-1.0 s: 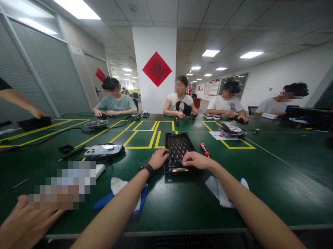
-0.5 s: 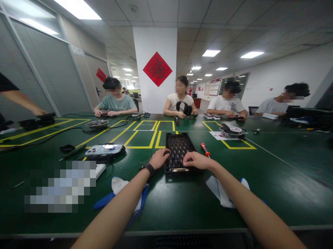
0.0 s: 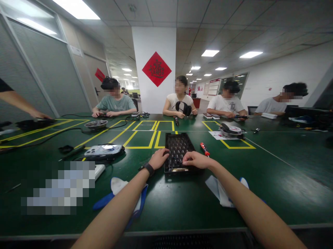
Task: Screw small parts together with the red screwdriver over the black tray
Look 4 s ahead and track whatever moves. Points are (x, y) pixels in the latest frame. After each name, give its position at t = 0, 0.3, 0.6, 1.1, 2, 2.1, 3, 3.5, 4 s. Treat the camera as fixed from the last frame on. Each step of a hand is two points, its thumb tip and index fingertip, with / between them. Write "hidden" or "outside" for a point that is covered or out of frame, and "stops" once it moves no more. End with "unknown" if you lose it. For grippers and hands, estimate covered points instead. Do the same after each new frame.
red and black screwdriver: (205, 151) (205, 151) (205, 151) (205, 151) (206, 146) (205, 143) (192, 134) (192, 132) (190, 134)
left hand: (169, 154)/(170, 151) (168, 154)/(170, 151) (168, 154)/(170, 151) (168, 154)/(170, 151) (166, 155)/(170, 152) (166, 155)/(170, 153) (184, 158)/(184, 158) stops
right hand: (184, 164)/(184, 164) (184, 164)/(184, 165) (183, 164)/(183, 164) (182, 160)/(182, 160) (203, 146)/(206, 152) (204, 142)/(203, 148) (191, 141)/(186, 138) (189, 143)/(185, 141) (186, 146)/(184, 143)

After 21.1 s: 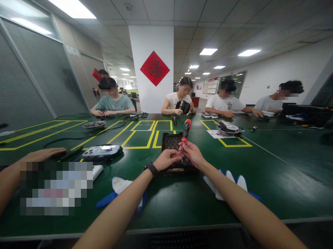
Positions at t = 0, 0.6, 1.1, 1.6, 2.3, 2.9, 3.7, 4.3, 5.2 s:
red and black screwdriver: (185, 134) (195, 124) (203, 125) (200, 123) (187, 128) (186, 133) (185, 132) (186, 134) (188, 135)
left hand: (182, 158)/(182, 158) (181, 155)/(181, 157) (180, 151)/(181, 152) (158, 139)/(159, 142) (169, 136)/(169, 141) (180, 157)/(181, 158) (182, 158)/(183, 157) stops
right hand: (184, 145)/(180, 144) (191, 127)/(191, 129) (199, 130)/(198, 131) (197, 130)/(195, 131) (187, 136)/(184, 137) (184, 145)/(182, 144) (183, 146)/(180, 143) (182, 148)/(182, 144) (183, 147)/(184, 146)

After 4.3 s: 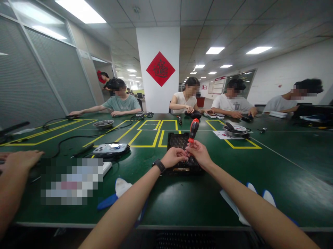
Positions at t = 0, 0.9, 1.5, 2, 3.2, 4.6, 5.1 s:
red and black screwdriver: (193, 134) (194, 135) (190, 133) (199, 137) (205, 146) (203, 145) (204, 143)
left hand: (189, 160)/(188, 158) (189, 160)/(189, 157) (188, 158)/(189, 156) (187, 156)/(187, 155) (168, 151)/(170, 150) (180, 153)/(179, 154) (178, 153)/(181, 152)
right hand: (188, 148)/(188, 144) (189, 147)/(190, 146) (189, 146)/(187, 143) (190, 144)/(192, 142) (203, 140)/(202, 145) (197, 141)/(197, 142) (196, 143)/(198, 139)

